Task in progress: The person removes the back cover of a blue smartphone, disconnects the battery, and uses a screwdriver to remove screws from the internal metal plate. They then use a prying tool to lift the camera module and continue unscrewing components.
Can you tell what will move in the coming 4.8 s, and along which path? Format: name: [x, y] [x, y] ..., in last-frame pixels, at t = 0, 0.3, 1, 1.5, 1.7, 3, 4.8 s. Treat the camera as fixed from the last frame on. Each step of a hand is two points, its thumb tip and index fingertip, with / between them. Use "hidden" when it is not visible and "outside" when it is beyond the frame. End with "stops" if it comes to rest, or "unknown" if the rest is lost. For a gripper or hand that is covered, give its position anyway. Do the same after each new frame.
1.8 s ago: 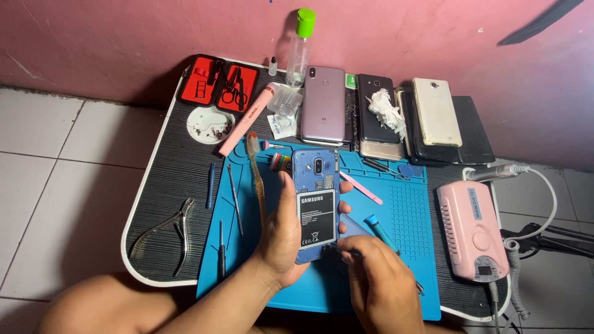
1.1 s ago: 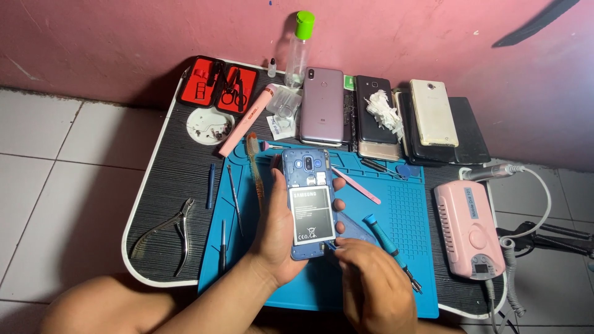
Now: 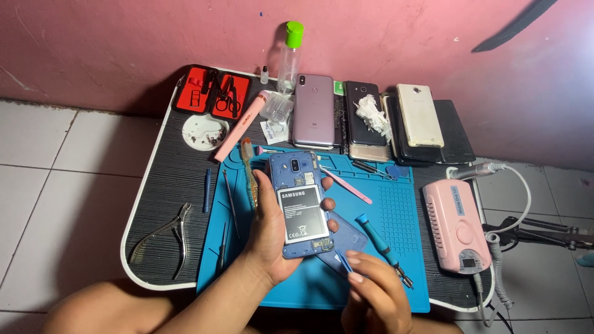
blue smartphone without back cover: [301, 204] [302, 208] [309, 211] [307, 207] [308, 209] [308, 212] [256, 177]
black Samsung battery: [303, 213] [305, 219] [382, 213] [385, 218] [398, 215] [394, 203] [395, 197]
left hand: [255, 169]/[321, 169] [249, 175]/[325, 172] [257, 172]/[343, 190] [263, 171]/[333, 180] [265, 171]/[326, 175] [269, 171]/[329, 173] [193, 140]/[272, 123]
right hand: [356, 287]/[351, 277] [312, 258]/[322, 231] [391, 238]/[385, 236] [397, 239]/[386, 232] [424, 243]/[421, 224] [416, 232]/[410, 212] unknown

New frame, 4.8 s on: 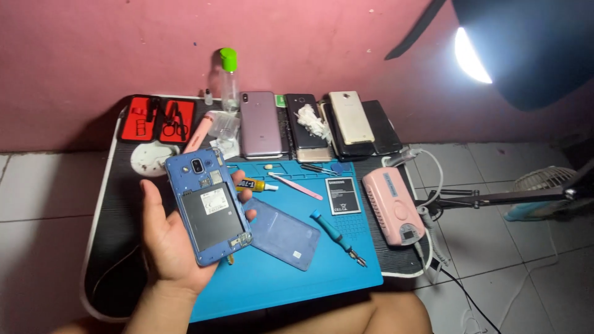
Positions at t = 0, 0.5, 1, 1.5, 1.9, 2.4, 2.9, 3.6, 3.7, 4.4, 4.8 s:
blue smartphone without back cover: [208, 206] [250, 221] [254, 219] [263, 225] [265, 227] [268, 229] [273, 225] [274, 226] [277, 228] stops
teal precision screwdriver: [337, 238] [337, 238] [337, 238] [332, 234] [362, 221] [318, 208] [314, 208] [310, 213] [310, 213] [301, 214] [301, 216]
left hand: [141, 184]/[217, 154] [193, 203]/[261, 179] [200, 199]/[267, 182] [208, 203]/[281, 189] [220, 203]/[282, 193] [244, 205]/[290, 199] [248, 203]/[276, 195] [250, 201]/[281, 195] [253, 205]/[277, 196] [252, 204]/[292, 202] [252, 206]/[301, 213]

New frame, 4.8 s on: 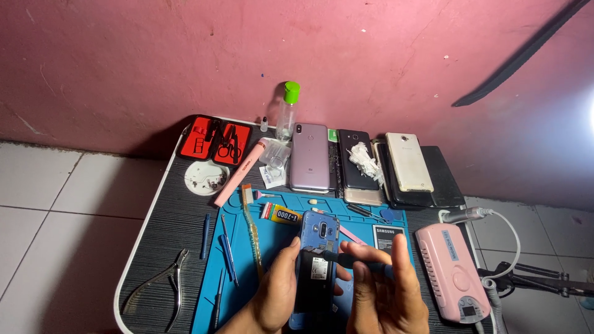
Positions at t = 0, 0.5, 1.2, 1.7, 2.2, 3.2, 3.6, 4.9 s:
teal precision screwdriver: [351, 262] [358, 268] [358, 267] [374, 281] [363, 277] [367, 276] [373, 281] [372, 286]
left hand: [295, 238]/[344, 254] [298, 237]/[336, 236] [295, 240]/[324, 239] [302, 243]/[342, 240] stops
right hand: [356, 272]/[400, 238] [350, 273]/[399, 267] [368, 282]/[398, 274] [384, 270]/[379, 279] [366, 275]/[367, 282] [364, 269]/[372, 314] [363, 277]/[365, 300] [365, 283]/[353, 285]

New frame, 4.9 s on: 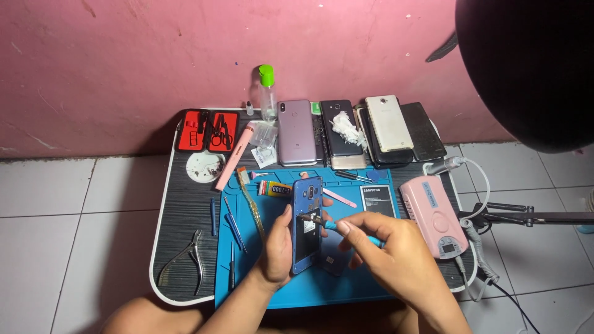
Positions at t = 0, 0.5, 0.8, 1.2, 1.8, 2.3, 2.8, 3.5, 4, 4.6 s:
right hand: [339, 229]/[333, 232] [339, 238]/[331, 227] [340, 233]/[329, 228] [341, 232]/[332, 231] [339, 236]/[339, 223] [342, 236]/[338, 227] [341, 237]/[338, 229] [337, 242]/[338, 224] [336, 232]/[339, 223] [334, 240]/[338, 218]

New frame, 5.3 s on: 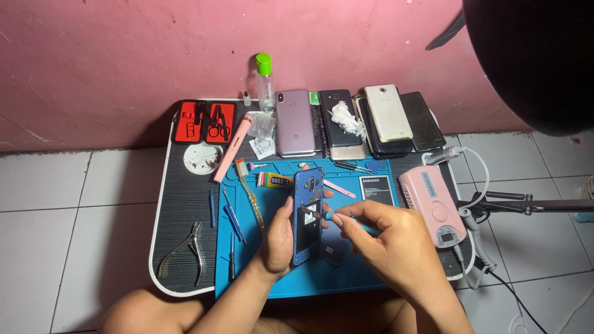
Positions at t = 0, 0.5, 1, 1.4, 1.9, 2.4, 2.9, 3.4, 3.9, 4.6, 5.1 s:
blue smartphone without back cover: [307, 216] [304, 215] [297, 215] [296, 212] [295, 212] [296, 207] [296, 206] [297, 206] [296, 204] [298, 207] [298, 209]
teal precision screwdriver: [342, 220] [358, 209] [350, 235] stops
pink tweezers: [338, 187] [338, 187] [338, 187] [315, 179] [323, 187] [301, 222] [293, 220] [294, 220] [295, 223] [298, 232] [299, 232]
left hand: [289, 197]/[322, 187] [282, 195]/[319, 186] [274, 198]/[310, 184] [272, 195]/[308, 181] [271, 194]/[308, 181] [273, 197]/[311, 183] [273, 198]/[312, 184] [275, 198]/[312, 184] [274, 199]/[311, 183] [279, 212]/[272, 170] [280, 213]/[281, 173]
right hand: [339, 219]/[335, 224] [362, 220]/[356, 205] [350, 248]/[356, 235] [330, 192]/[334, 187] [337, 193]/[337, 191] [307, 232]/[305, 227] [298, 235]/[301, 227] [300, 235]/[301, 230] [300, 237]/[301, 232] [302, 246]/[301, 247] [302, 245]/[299, 247]

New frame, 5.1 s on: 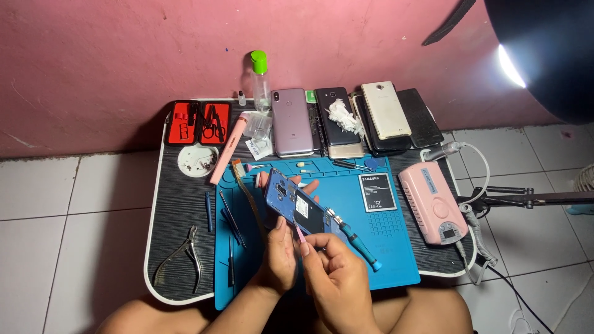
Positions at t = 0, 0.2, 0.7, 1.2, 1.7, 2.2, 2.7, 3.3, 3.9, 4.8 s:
teal precision screwdriver: [354, 239] [354, 239] [354, 239] [354, 239] [354, 239] [354, 239] [354, 239] [351, 234] [373, 243] [364, 219]
pink tweezers: [301, 236] [299, 235] [301, 233] [353, 230] [386, 237] [385, 239] [366, 217] [346, 186] stops
left hand: [280, 217]/[280, 175] [280, 217]/[270, 174] [280, 214]/[297, 181] [272, 205]/[274, 169] [274, 202]/[296, 172] [274, 202]/[295, 172] [270, 200]/[296, 172] [265, 198]/[297, 175] [269, 192]/[302, 171] [286, 194]/[322, 182]
right hand: [304, 248]/[301, 251] [305, 252]/[304, 248] [306, 248]/[305, 244] [359, 240]/[351, 245] [391, 250]/[391, 243] [387, 250]/[391, 241] [369, 228]/[374, 224] [350, 228]/[361, 226] [375, 254]/[371, 234] [371, 218]/[367, 215]

